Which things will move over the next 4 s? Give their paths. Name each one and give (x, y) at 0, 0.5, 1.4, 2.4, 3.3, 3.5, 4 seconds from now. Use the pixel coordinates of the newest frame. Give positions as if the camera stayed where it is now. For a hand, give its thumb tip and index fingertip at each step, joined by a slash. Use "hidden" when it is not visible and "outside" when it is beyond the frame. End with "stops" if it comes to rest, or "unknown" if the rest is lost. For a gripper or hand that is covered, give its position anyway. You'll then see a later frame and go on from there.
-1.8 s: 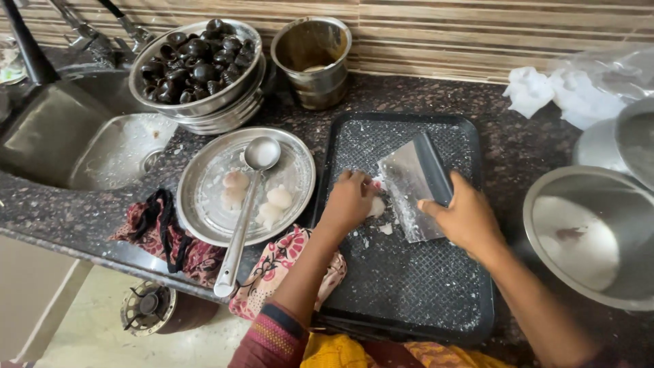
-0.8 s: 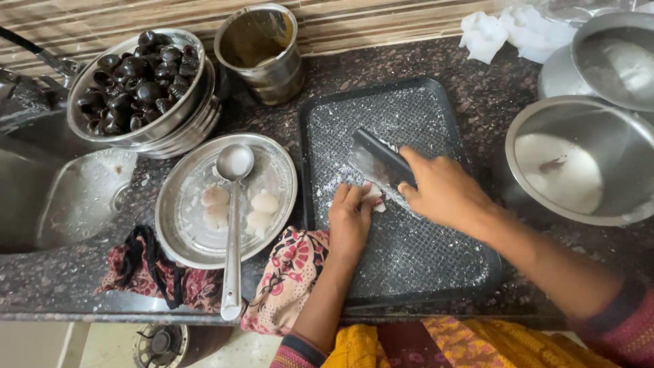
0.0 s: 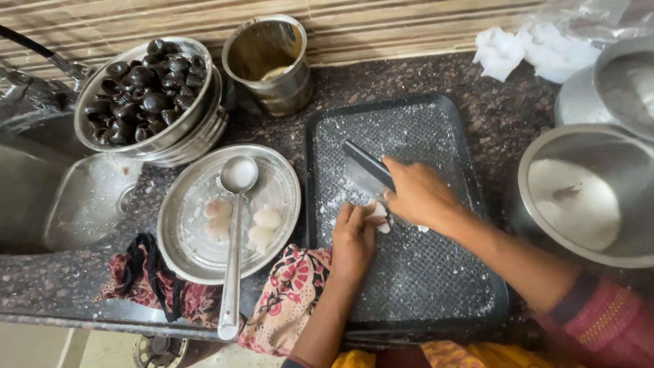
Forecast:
steel bench scraper with dark handle: (368, 172) (389, 187) (357, 173) (464, 208) (437, 201) (454, 200) (422, 171)
white waxy chunk: (377, 215) (378, 217) (378, 217) (362, 207) (348, 211) (330, 213) (323, 216)
left hand: (377, 217)/(372, 206) (375, 218)/(371, 206) (372, 222)/(376, 207) (364, 216)/(356, 196) (352, 216)/(342, 204) (334, 218)/(323, 204) (365, 205)/(360, 186)
right hand: (387, 192)/(389, 161) (407, 209)/(412, 177) (375, 197)/(376, 165) (469, 215)/(500, 173) (446, 204)/(468, 157) (464, 200)/(492, 155) (430, 170)/(456, 132)

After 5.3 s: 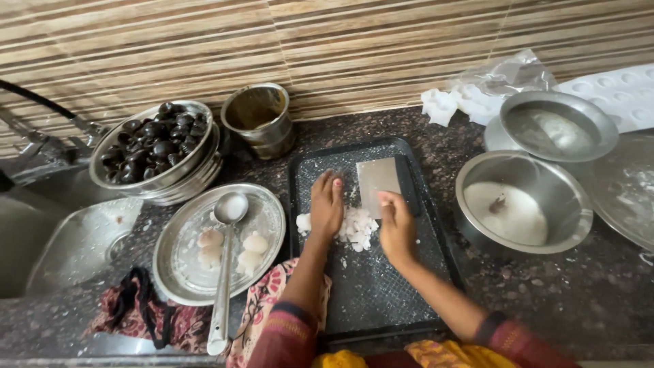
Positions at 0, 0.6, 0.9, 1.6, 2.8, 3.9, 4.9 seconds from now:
steel bench scraper with dark handle: (385, 186) (385, 186) (385, 186) (385, 186) (373, 183) (315, 175) (335, 180)
white waxy chunk: (304, 222) (304, 222) (304, 222) (304, 222) (330, 209) stops
heap of white shavings: (356, 227) (366, 226) (427, 179) (485, 212) stops
left hand: (337, 181)/(339, 173) (344, 215)/(363, 205) (400, 158)/(436, 148) (366, 174)/(367, 165) (329, 211)/(327, 199) (337, 214)/(331, 203) (330, 215)/(329, 203)
right hand: (381, 203)/(378, 196) (385, 213)/(372, 200) (469, 160)/(451, 149) (411, 175)/(410, 161) (382, 196)/(394, 178) (333, 190)/(337, 172) (350, 196)/(361, 181)

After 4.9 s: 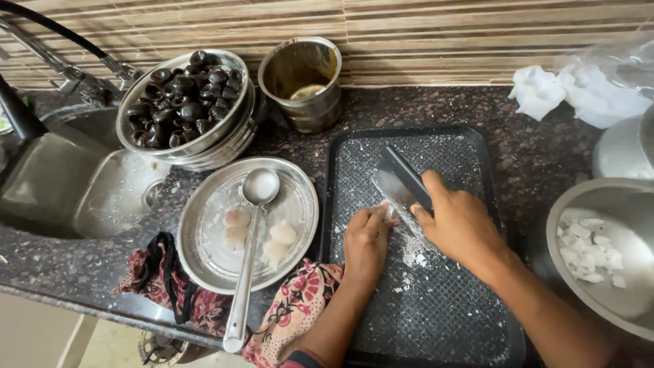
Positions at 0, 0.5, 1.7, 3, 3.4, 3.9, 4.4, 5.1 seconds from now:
steel bench scraper with dark handle: (402, 189) (387, 177) (363, 165) (358, 166) (375, 161) (435, 176) (414, 181) (433, 196)
white waxy chunk: (389, 211) (392, 211) (389, 217) hidden (379, 213) (398, 224) stops
left hand: (385, 221)/(386, 207) (392, 221)/(388, 207) (389, 224)/(384, 209) (384, 219)/(382, 216) (383, 219)/(369, 207) (390, 195)/(390, 179) (392, 194)/(397, 190) (394, 187)/(389, 184)
right hand: (415, 208)/(433, 191) (402, 200)/(414, 181) (382, 173)/(384, 158) (378, 183)/(382, 166) (392, 174)/(397, 152) (441, 187)/(458, 164) (423, 192)/(438, 169) (445, 206)/(456, 184)

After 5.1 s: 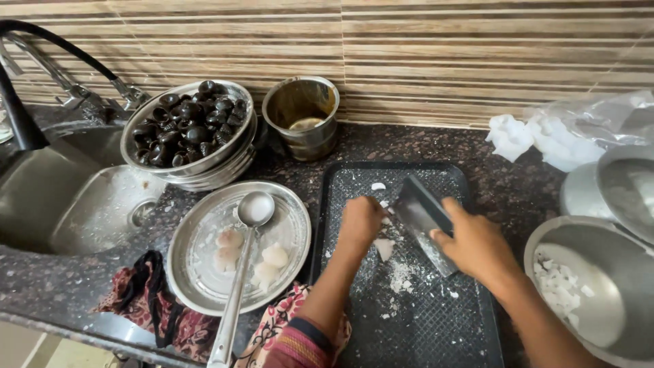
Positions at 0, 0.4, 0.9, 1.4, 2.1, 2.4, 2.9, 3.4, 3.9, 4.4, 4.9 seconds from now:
steel bench scraper with dark handle: (424, 222) (437, 209) (428, 212) (416, 204) (456, 218) (464, 256) (489, 300) (439, 241) (436, 182) (417, 216) (418, 248)
white waxy chunk: (384, 248) (384, 248) (384, 248) (384, 248) (384, 248) (394, 252) (339, 222) stops
small pile of white crumbs: (386, 212) (402, 217) hidden hidden (403, 224) (403, 224) (407, 220) (408, 252) (390, 238) (400, 237) hidden
left hand: (385, 213)/(380, 211) (394, 212)/(394, 210) (399, 217)/(402, 216) (396, 220)/(397, 224) (384, 225)/(385, 217) (409, 273)/(397, 233) (401, 220)/(394, 202) (403, 211)/(419, 213) (380, 248)/(360, 229) (380, 227)/(362, 211) (384, 223)/(378, 207)
right hand: (434, 233)/(444, 213) (445, 220)/(459, 204) (437, 225)/(452, 206) (426, 222)/(438, 201) (461, 229)/(484, 204) (469, 265)/(500, 234) (491, 316)/(531, 302) (442, 249)/(463, 236) (443, 191)/(446, 157) (424, 226)/(425, 181) (420, 260)/(428, 228)

